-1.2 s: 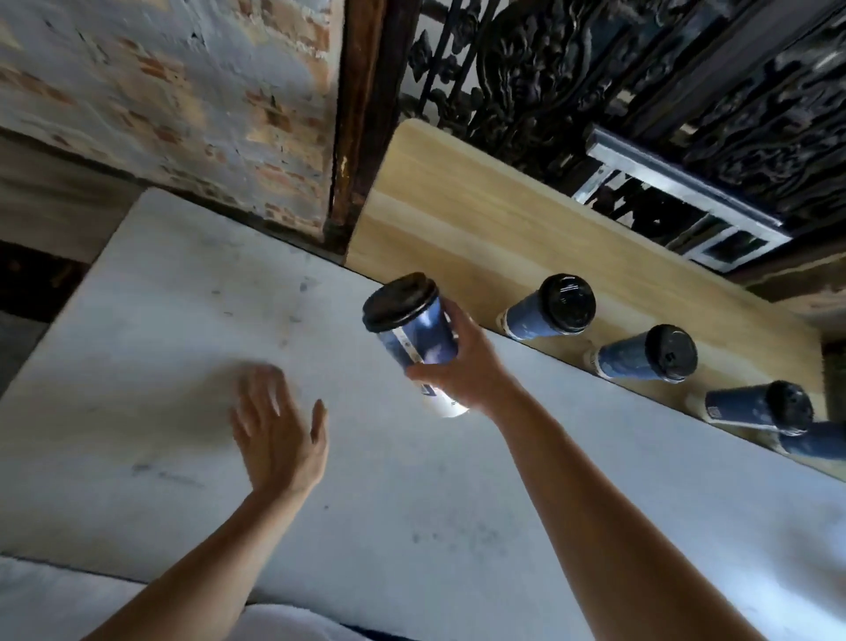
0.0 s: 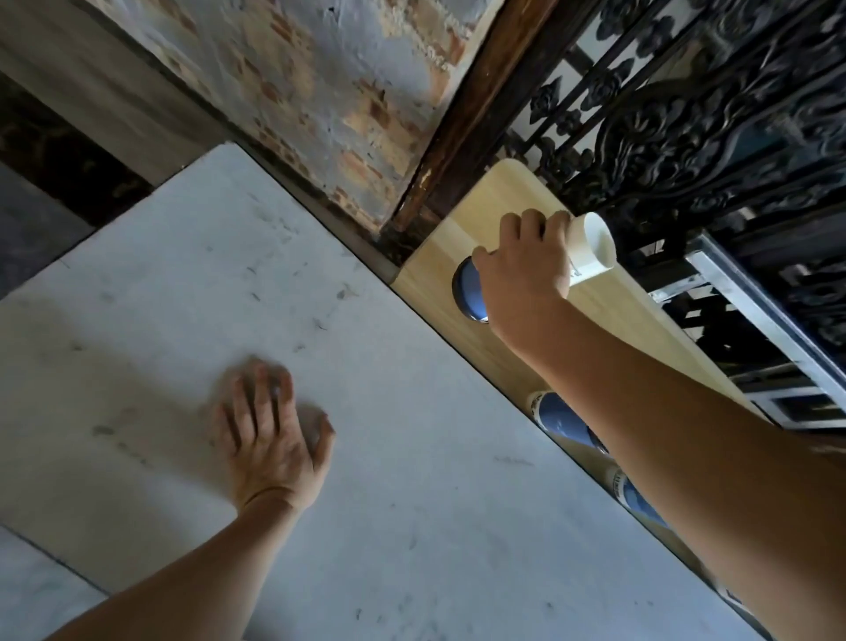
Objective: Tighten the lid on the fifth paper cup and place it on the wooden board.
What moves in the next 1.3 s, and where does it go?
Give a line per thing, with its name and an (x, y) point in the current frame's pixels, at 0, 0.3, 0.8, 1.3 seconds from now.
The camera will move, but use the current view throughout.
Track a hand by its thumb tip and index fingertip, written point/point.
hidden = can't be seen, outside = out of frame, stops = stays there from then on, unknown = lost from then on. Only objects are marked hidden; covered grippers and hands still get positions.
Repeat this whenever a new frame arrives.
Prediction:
blue paper cup with black lid: (531, 267) (527, 252) (491, 275) (471, 292)
right hand: (508, 292)/(503, 255) (516, 276)/(503, 224) (458, 303)/(513, 271) (434, 319)/(489, 284)

